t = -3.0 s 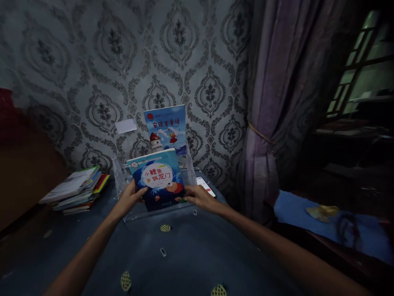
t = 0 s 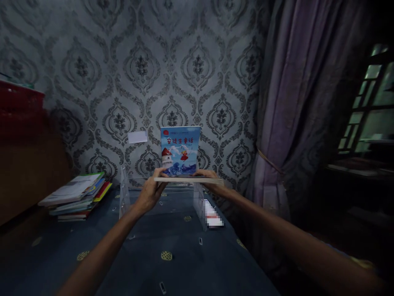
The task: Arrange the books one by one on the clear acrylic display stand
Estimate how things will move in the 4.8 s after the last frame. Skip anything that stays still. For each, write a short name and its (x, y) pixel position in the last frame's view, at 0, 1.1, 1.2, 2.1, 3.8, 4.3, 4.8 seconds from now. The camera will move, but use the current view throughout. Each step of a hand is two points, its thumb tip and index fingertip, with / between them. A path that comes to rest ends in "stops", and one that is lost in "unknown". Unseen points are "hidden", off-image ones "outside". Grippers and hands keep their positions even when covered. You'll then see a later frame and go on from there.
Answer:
dark blue picture book with orange carp: (187, 179) (178, 168) (177, 168) (178, 169) (180, 154) (185, 164) (182, 166)
left hand: (168, 181)/(167, 171) (167, 171)/(164, 159) (167, 172)/(163, 160) (156, 136)/(167, 147) (162, 155)/(160, 155) (168, 163)/(166, 165) (165, 165)/(162, 162)
right hand: (194, 179)/(193, 180) (195, 176)/(191, 170) (196, 177)/(192, 170) (194, 171)/(194, 171) (194, 158)/(194, 160) (196, 167)/(197, 166) (197, 169)/(198, 163)

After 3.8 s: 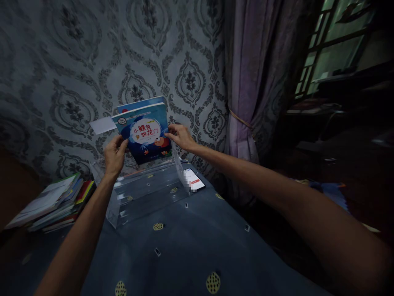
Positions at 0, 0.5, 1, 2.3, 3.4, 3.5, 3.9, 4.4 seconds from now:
dark blue picture book with orange carp: (145, 134) (154, 143) (153, 145) stops
left hand: (128, 140)/(128, 141) (138, 146)/(137, 149) (137, 149)/(135, 147) (141, 157)/(139, 156) (53, 212)/(56, 199) (51, 211)/(57, 200) (48, 210)/(54, 202) (48, 208)/(58, 203)
right hand: (165, 134)/(166, 135) (170, 142)/(171, 142) (172, 145)/(172, 138) (175, 147)/(174, 147) (173, 214)/(169, 215) (173, 219)/(169, 219) stops

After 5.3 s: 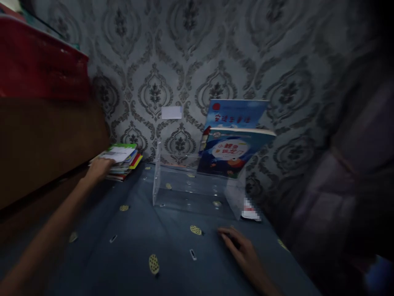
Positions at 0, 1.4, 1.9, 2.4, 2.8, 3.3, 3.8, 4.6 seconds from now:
thin white booklet with gray lines: (114, 155) (126, 230) (226, 288) (214, 267) (210, 265) (210, 266) (215, 265) (213, 263)
left hand: (110, 165)/(114, 165) (130, 249)/(140, 248) outside (182, 274)/(187, 270) (195, 245)/(201, 242) (198, 246)/(198, 243) (199, 246)/(199, 242) (183, 226)/(184, 229)
right hand: (220, 234)/(216, 232) (220, 237)/(213, 236) (230, 239)/(219, 234) (207, 267)/(198, 254) (204, 272)/(198, 249) (213, 255)/(202, 240) (228, 256)/(218, 240) (233, 255)/(223, 243)

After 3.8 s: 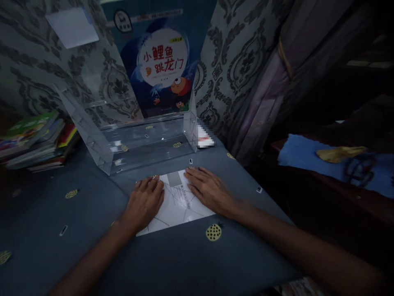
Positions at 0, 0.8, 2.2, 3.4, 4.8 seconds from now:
left hand: (160, 190)/(162, 186) (139, 182)/(144, 182) (137, 180)/(142, 181) (200, 215)/(224, 219) (129, 243)/(151, 228)
right hand: (188, 184)/(179, 176) (192, 182)/(184, 176) (184, 195)/(171, 187) (195, 173)/(183, 168) (193, 181)/(183, 174)

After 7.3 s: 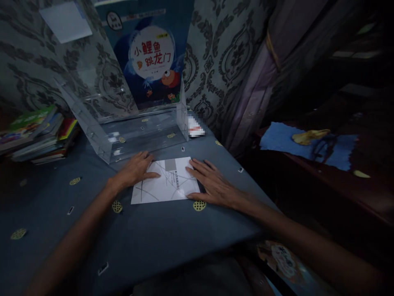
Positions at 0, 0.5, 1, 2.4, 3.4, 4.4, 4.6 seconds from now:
thin white booklet with gray lines: (165, 180) (176, 161) (174, 182) (169, 181) (174, 183) (151, 70) (127, 10)
left hand: (159, 174)/(154, 162) (155, 156)/(151, 162) (154, 200)/(162, 192) (144, 173)/(150, 164) (155, 201)/(177, 190) (126, 96)/(129, 102) (112, 55)/(112, 57)
right hand: (187, 196)/(185, 169) (199, 159)/(193, 148) (203, 181)/(190, 180) (175, 183)/(173, 168) (204, 216)/(193, 199) (187, 75)/(183, 85) (174, 20)/(172, 33)

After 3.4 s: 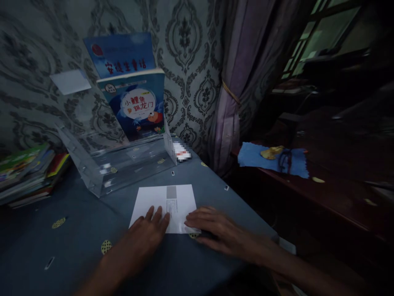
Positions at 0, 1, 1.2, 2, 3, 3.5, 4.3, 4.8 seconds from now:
thin white booklet with gray lines: (165, 209) (138, 119) (120, 86) (135, 98) (141, 110) (141, 108) (145, 111) (145, 111)
left hand: (148, 233)/(170, 217) (119, 136)/(121, 139) (109, 108)/(109, 108) (117, 111)/(120, 108) (124, 118)/(119, 117) (121, 113)/(120, 113) (126, 117)/(122, 117) (29, 167)/(30, 164)
right hand: (198, 243)/(185, 224) (165, 120)/(164, 126) (153, 89)/(152, 95) (155, 95)/(155, 99) (162, 111)/(162, 102) (160, 108)/(159, 108) (161, 113)/(158, 109) (172, 147)/(169, 143)

